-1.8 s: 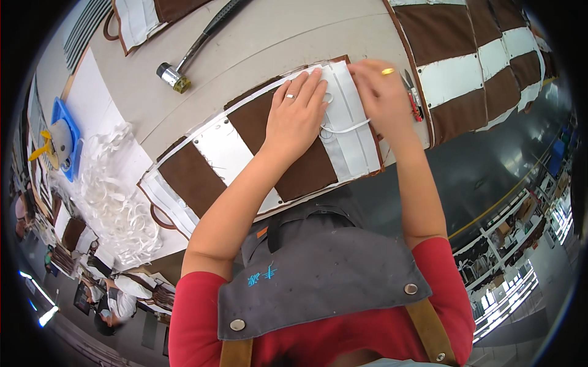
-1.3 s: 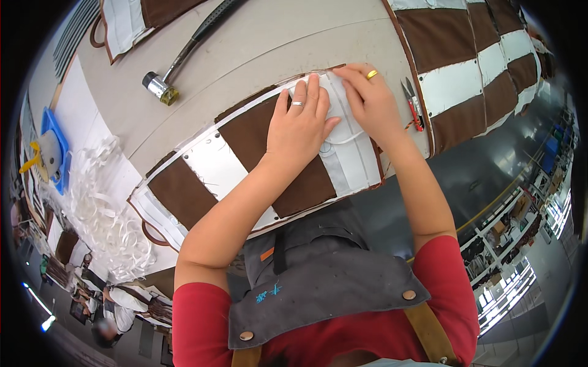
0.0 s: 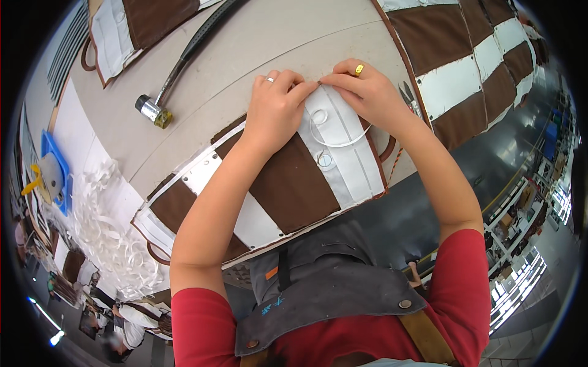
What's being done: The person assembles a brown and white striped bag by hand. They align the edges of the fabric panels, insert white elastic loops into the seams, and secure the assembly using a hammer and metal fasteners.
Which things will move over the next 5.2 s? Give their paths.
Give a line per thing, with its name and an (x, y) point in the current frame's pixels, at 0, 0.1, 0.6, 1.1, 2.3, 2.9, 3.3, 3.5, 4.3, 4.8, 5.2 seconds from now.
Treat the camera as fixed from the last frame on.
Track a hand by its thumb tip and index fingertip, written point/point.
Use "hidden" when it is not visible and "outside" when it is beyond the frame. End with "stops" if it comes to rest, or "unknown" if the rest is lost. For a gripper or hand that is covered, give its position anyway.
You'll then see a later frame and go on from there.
left hand: (303, 93)/(314, 86) (302, 94)/(314, 86) (294, 95)/(292, 88) (290, 99)/(301, 90) (285, 109)/(313, 89) (285, 105)/(315, 86) (287, 101)/(304, 87) (287, 100)/(286, 95) (293, 95)/(291, 95) (294, 93)/(291, 92) (288, 104)/(290, 97)
right hand: (340, 87)/(327, 79) (341, 89)/(327, 83) (336, 94)/(321, 82) (343, 102)/(315, 88) (343, 97)/(328, 83) (349, 99)/(334, 84) (347, 82)/(336, 73) (325, 89)/(320, 81) (327, 70)/(319, 58) (325, 114)/(307, 95) (315, 93)/(308, 86)

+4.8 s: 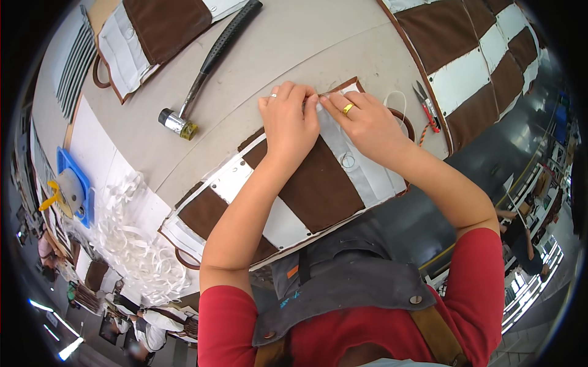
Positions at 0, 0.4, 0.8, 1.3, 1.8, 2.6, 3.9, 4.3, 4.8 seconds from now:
left hand: (314, 98)/(310, 97) (309, 109)/(310, 103) (305, 116)/(317, 103) (308, 112)/(313, 103) (305, 114)/(317, 100) (316, 125)/(320, 120) (324, 111)/(321, 105) (322, 109)/(317, 104) (321, 110)/(318, 109)
right hand: (345, 117)/(327, 100) (334, 98)/(327, 92) (328, 97)/(328, 95) (339, 110)/(327, 105) (350, 104)/(334, 92) (354, 122)/(351, 111) (340, 101)/(339, 99) (337, 103)/(333, 101) (342, 106)/(334, 105)

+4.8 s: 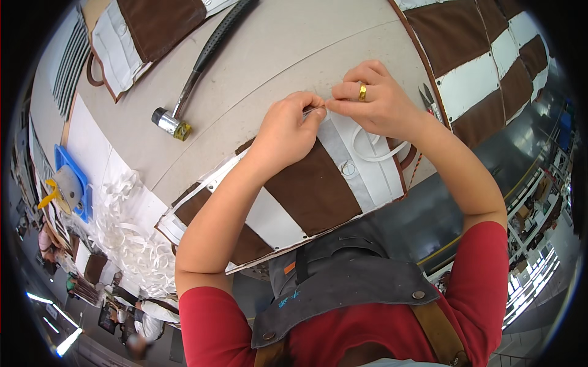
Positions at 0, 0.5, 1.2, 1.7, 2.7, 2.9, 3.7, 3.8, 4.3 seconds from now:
left hand: (321, 111)/(318, 110) (321, 114)/(320, 116) (314, 106)/(313, 102) (313, 112)/(321, 104) (303, 112)/(300, 105) (303, 112)/(298, 109) (290, 124)/(310, 108) (291, 124)/(311, 107) (296, 119)/(316, 106)
right hand: (343, 107)/(335, 107) (345, 114)/(339, 118) (342, 102)/(333, 95) (350, 114)/(336, 99) (348, 112)/(328, 101) (348, 115)/(323, 108) (346, 116)/(321, 104) (349, 115)/(324, 104) (352, 108)/(340, 98)

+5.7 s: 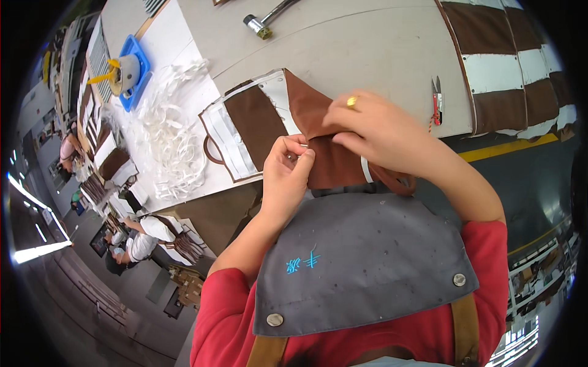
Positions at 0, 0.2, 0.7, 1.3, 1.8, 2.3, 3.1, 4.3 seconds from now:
brown and white striped bag panel: (299, 133) (293, 136) (303, 108) (311, 106) (314, 100) (314, 97) (311, 105) (307, 108)
red-handled thread snips: (437, 101) (437, 101) (437, 101) (457, 110) (459, 84) stops
left hand: (311, 149)/(305, 150) (306, 157)/(298, 159) (367, 110)/(374, 98) (362, 47)/(362, 38) (360, 47)/(367, 42) (353, 52)/(367, 44) (347, 49)/(350, 45) (322, 59)/(339, 52)
right hand: (342, 134)/(341, 126) (320, 147)/(316, 143) (440, 56)/(441, 54) (449, 119)/(457, 111) (392, 52)/(380, 37) (391, 55)/(383, 43) (385, 64)/(367, 47) (368, 63)/(354, 47)

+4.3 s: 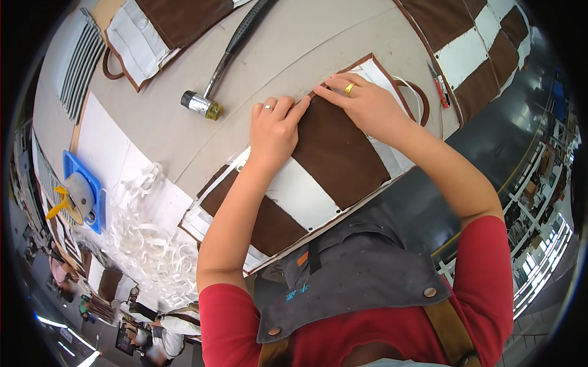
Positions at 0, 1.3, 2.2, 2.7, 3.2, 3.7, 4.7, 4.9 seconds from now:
brown and white striped bag panel: (294, 176) (308, 172) (261, 208) (273, 213) (287, 163) stops
left hand: (290, 113)/(308, 99) (321, 98)/(318, 84) (222, 230)/(215, 215) (245, 243)/(241, 230) (375, 109)/(372, 92) (318, 86)/(318, 70) (321, 97)/(323, 70) (321, 97)/(321, 71)
right hand: (345, 102)/(324, 88) (379, 74)/(380, 62) (280, 303)/(269, 298) (267, 172)/(258, 174) (439, 35)/(430, 30) (337, 63)/(331, 58) (333, 63)/(330, 59) (337, 66)/(329, 62)

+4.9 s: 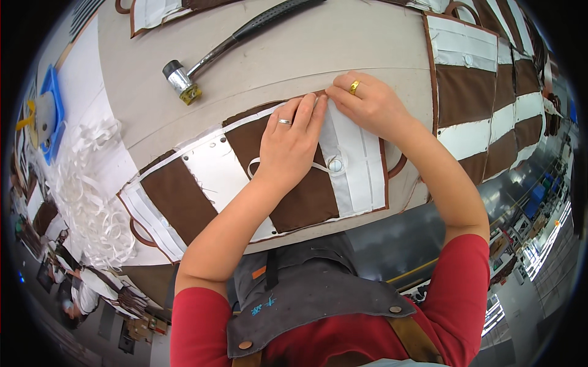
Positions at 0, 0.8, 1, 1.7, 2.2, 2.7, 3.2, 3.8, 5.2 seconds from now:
curled white tape strip: (316, 165) (316, 165) (316, 165) (316, 165) (316, 165) (260, 155) (295, 165) (354, 185) (354, 185)
left hand: (306, 123)/(320, 98) (299, 123)/(316, 97) (300, 121)/(319, 97) (271, 107)/(267, 99) (262, 116)/(286, 103) (261, 115)/(282, 97) (259, 112)/(259, 104) (254, 111)/(271, 100) (235, 121)/(243, 108)
right hand: (339, 100)/(333, 92) (353, 106)/(340, 91) (353, 109)/(344, 97) (318, 120)/(301, 108) (319, 118)/(307, 100) (288, 153)/(290, 142) (311, 136)/(292, 116) (310, 108)/(298, 90) (276, 128)/(255, 111)

